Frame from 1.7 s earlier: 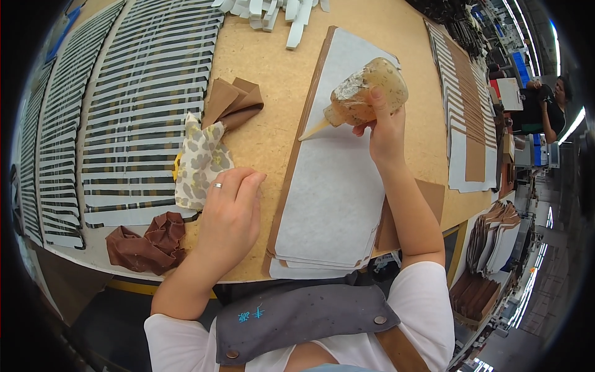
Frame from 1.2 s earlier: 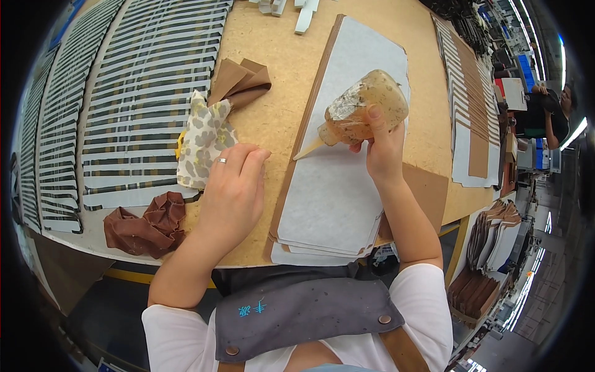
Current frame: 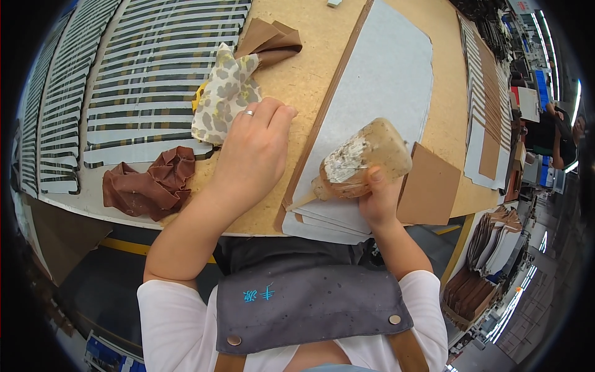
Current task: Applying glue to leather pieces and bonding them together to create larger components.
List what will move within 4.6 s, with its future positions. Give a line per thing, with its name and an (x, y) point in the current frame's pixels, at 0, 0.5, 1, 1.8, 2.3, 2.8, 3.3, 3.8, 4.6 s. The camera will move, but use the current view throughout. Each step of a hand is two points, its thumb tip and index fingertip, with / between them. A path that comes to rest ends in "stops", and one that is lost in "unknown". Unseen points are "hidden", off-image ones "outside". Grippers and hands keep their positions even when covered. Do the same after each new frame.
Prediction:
translucent glue squeeze bottle: (363, 162) (395, 127) (371, 158) (438, 9) outside (426, 3) (423, 5) (420, 18) (409, 43)
right hand: (381, 164)/(370, 139) (412, 134)/(396, 118) (384, 165)/(379, 141) (446, 4)/(439, 7) outside outside outside/(424, 3) (430, 9)/(420, 16) (420, 35)/(409, 39)

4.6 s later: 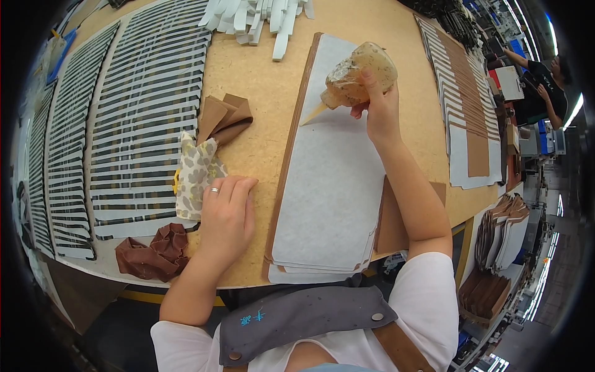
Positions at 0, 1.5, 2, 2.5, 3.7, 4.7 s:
translucent glue squeeze bottle: (360, 76) (337, 215) (399, 166) (529, 226) (477, 196) (483, 175)
left hand: (247, 198)/(252, 183) (248, 190)/(254, 179) (247, 188)/(253, 178) (241, 182)/(246, 172) (222, 174)/(223, 162) (240, 165)/(242, 150)
right hand: (366, 66)/(361, 70) (335, 231)/(349, 188) (430, 166)/(383, 153) (531, 243)/(530, 208) (489, 207)/(478, 188) (502, 183)/(480, 162)

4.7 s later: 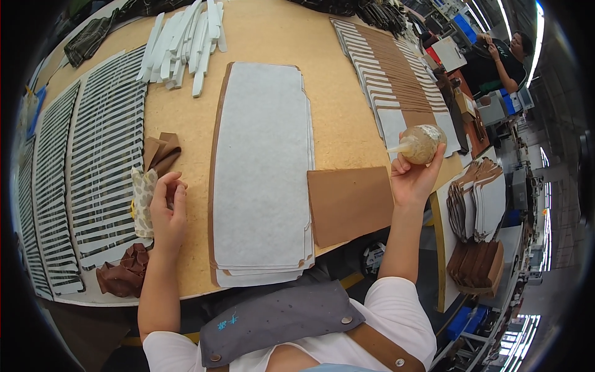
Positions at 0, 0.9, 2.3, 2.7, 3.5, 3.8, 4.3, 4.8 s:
translucent glue squeeze bottle: (420, 144) (410, 101) (408, 102) (420, 100) (413, 93) (438, 100) (426, 104) (423, 115)
right hand: (444, 146)/(414, 133) (411, 96)/(418, 101) (400, 100)/(419, 102) (406, 97)/(432, 99) (402, 90)/(427, 92) (448, 98)/(440, 98) (439, 104)/(425, 102) (438, 115)/(423, 113)

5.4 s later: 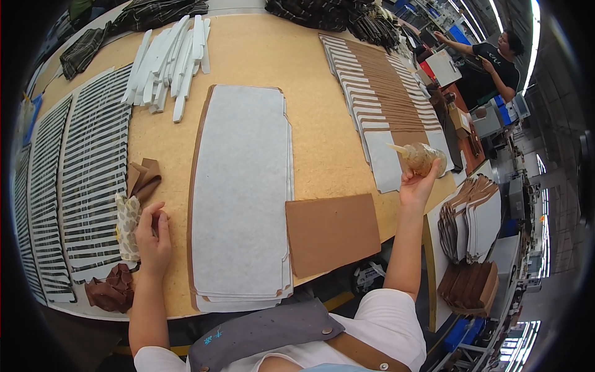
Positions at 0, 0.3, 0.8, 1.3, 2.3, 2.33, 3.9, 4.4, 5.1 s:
translucent glue squeeze bottle: (422, 159) (425, 159) (389, 91) (381, 86) (377, 85) (378, 86) (381, 82) (403, 124) (409, 202)
right hand: (439, 159)/(422, 155) (441, 159)/(424, 154) (390, 85)/(393, 90) (382, 79)/(391, 88) (381, 79)/(390, 86) (383, 79)/(387, 85) (390, 77)/(380, 82) (421, 118)/(403, 119) (413, 193)/(406, 188)

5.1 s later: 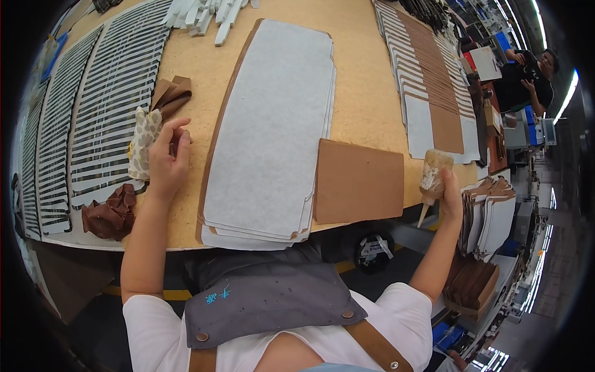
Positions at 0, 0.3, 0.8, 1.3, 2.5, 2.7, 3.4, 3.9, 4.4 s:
translucent glue squeeze bottle: (435, 176) (442, 156) (382, 139) (373, 143) (415, 152) (425, 154) (458, 163) (433, 173) (436, 171)
left hand: (185, 134)/(187, 122) (199, 147)/(199, 132) (323, 192)/(328, 168) (326, 192)/(331, 166) (326, 187)/(330, 159) (325, 187)/(329, 158) (326, 185)/(331, 154) (355, 197)/(356, 182) (386, 191)/(387, 183)
right hand: (441, 167)/(434, 162) (457, 169)/(438, 146) (362, 156)/(401, 112) (341, 162)/(390, 114) (386, 163)/(429, 135) (397, 163)/(437, 138) (441, 162)/(469, 154) (429, 165)/(446, 151) (425, 182)/(430, 174)

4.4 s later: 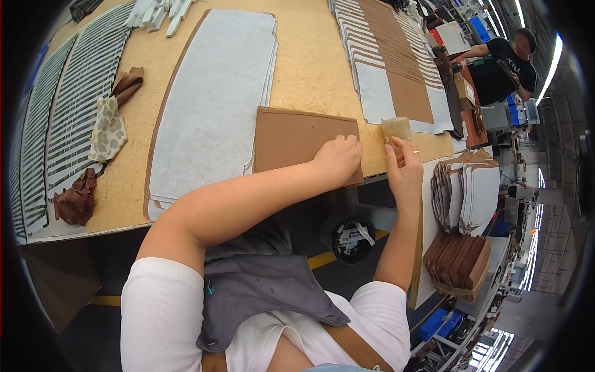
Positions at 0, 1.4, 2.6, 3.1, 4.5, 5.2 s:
rectangular brown leather piece: (307, 146) (306, 148) (215, 66) (141, 81) (211, 91) (207, 92)
left hand: (348, 164)/(348, 156) (345, 142)/(338, 144) (238, 16)/(245, 2) (101, 39)/(115, 19) (211, 150)/(200, 123) (212, 150)/(203, 126)
right hand: (388, 149)/(394, 142) (348, 159)/(356, 159) (270, 113)/(263, 99) (215, 92)/(205, 90) (224, 42)/(224, 41) (218, 44)/(217, 42)

